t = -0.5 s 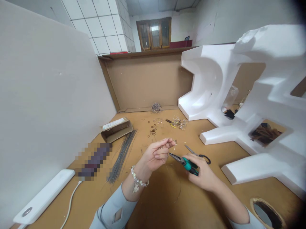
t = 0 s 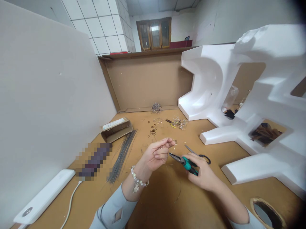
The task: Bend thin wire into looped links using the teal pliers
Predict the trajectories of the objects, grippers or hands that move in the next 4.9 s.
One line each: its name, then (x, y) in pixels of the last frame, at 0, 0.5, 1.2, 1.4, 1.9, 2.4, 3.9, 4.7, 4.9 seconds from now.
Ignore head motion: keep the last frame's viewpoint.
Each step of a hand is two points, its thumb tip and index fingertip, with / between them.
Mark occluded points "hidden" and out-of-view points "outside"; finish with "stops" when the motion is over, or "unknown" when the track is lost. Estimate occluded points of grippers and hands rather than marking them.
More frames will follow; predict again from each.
thin wire loop: (171, 147) (171, 147) (171, 146) (167, 142) (164, 143) (161, 142) (167, 141) (169, 142) (170, 141)
left hand: (166, 141)/(168, 141) (166, 141)/(169, 141) (167, 141)/(170, 141) (163, 136)/(168, 139) (161, 137)/(168, 140) (157, 133)/(162, 136) (161, 135)/(168, 133) (164, 135)/(165, 138) (164, 136)/(165, 138)
right hand: (191, 172)/(181, 161) (191, 173)/(181, 162) (192, 174)/(183, 164) (192, 172)/(181, 159) (191, 169)/(182, 161) (186, 165)/(182, 157) (173, 141)/(172, 136) (178, 136)/(175, 136) (179, 136)/(176, 136)

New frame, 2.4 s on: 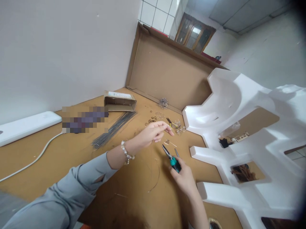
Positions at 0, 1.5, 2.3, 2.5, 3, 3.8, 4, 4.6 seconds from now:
thin wire loop: (167, 137) (172, 138) (173, 140) (174, 139) (174, 142) (176, 139) (175, 139) (173, 140)
left hand: (168, 126)/(170, 132) (170, 131)/(175, 132) (172, 132)/(171, 134) (172, 132)/(171, 135) (172, 136)/(171, 140) (172, 132)/(169, 137) stops
right hand: (172, 167)/(171, 158) (178, 141)/(177, 136) (183, 139)/(180, 137) (184, 139)/(181, 138) (184, 140)/(181, 139) (186, 139)/(183, 136) (187, 139)/(182, 135) (181, 139)/(178, 138)

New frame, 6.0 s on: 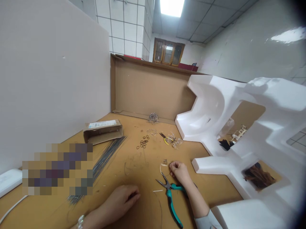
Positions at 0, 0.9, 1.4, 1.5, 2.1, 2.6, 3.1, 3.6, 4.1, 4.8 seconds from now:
thin wire loop: (165, 170) (166, 168) (167, 165) (167, 165) (174, 160) (183, 153) (189, 151) (189, 152) (175, 163) (169, 167)
small bunch of straight thin wires: hidden hidden hidden hidden hidden hidden hidden hidden (166, 150) (168, 161)
left hand: (139, 195)/(136, 202) (140, 194)/(136, 202) (140, 195)/(136, 202) (140, 194)/(136, 202) (139, 196)/(136, 202) (154, 161)/(154, 164) (166, 161)/(167, 161) (169, 164)/(169, 165) (167, 154)/(164, 154) (167, 168)/(166, 168)
right hand: (171, 166)/(170, 169) (171, 166)/(170, 168) (170, 163)/(171, 167) (169, 164)/(170, 167) (178, 156)/(179, 158) (188, 150)/(188, 153) (192, 149)/(192, 152) (191, 150)/(192, 153) (178, 159)/(180, 162) (167, 164)/(166, 163)

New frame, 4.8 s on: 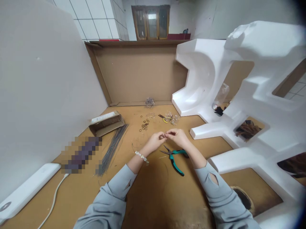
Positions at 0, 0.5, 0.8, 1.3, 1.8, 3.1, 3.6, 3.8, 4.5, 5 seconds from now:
small bunch of straight thin wires: (166, 134) (170, 130) (171, 127) (172, 126) (164, 135) (177, 107) (177, 106) (179, 102) stops
left hand: (166, 139)/(166, 139) (159, 131)/(160, 131) (153, 148)/(153, 152) (150, 152)/(150, 156) (156, 122)/(153, 123) (169, 147)/(164, 145) (159, 143)/(160, 144) (124, 139)/(124, 142) (123, 146)/(120, 143) unknown
right hand: (165, 136)/(165, 136) (168, 134)/(169, 136) (170, 130)/(171, 131) (172, 129)/(171, 130) (164, 138)/(164, 138) (172, 130)/(171, 130) (171, 131)/(171, 131) (172, 129)/(172, 130) stops

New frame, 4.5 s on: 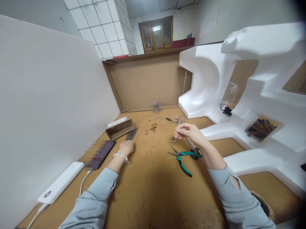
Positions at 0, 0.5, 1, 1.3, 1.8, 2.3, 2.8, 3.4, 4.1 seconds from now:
small bunch of straight thin wires: (181, 106) (182, 105) (182, 105) (182, 106) (167, 115) (158, 120) (163, 116) (171, 112) (158, 121)
right hand: (176, 130)/(177, 131) (177, 129)/(178, 130) (177, 129)/(177, 131) (177, 129)/(178, 131) (166, 138)/(168, 139) (160, 146)/(162, 146) (165, 140)/(167, 140) (170, 136)/(170, 135) (162, 146)/(163, 147)

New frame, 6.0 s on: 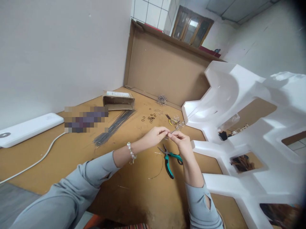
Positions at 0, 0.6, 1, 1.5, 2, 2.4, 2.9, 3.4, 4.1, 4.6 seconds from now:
teal-handled pliers: (169, 159) (169, 159) (168, 157) (167, 156) (169, 152) (169, 154) (164, 157) (161, 157) stops
small bunch of straight thin wires: (174, 130) (175, 131) (165, 137) (162, 138) (158, 132) (160, 134) (159, 140) (159, 147) stops
left hand: (169, 133)/(171, 135) (170, 136)/(170, 139) (151, 153)/(149, 158) (147, 155)/(145, 160) (145, 149)/(144, 154) (146, 150)/(144, 156) (147, 153)/(145, 158) (148, 158)/(144, 165) stops
right hand: (169, 135)/(170, 137) (170, 135)/(170, 135) (169, 158)/(174, 148) (173, 165)/(173, 156) (172, 162)/(170, 153) (171, 164)/(167, 155) (167, 169)/(162, 159) (164, 169)/(158, 164) (163, 169)/(159, 167) (162, 169)/(161, 168)

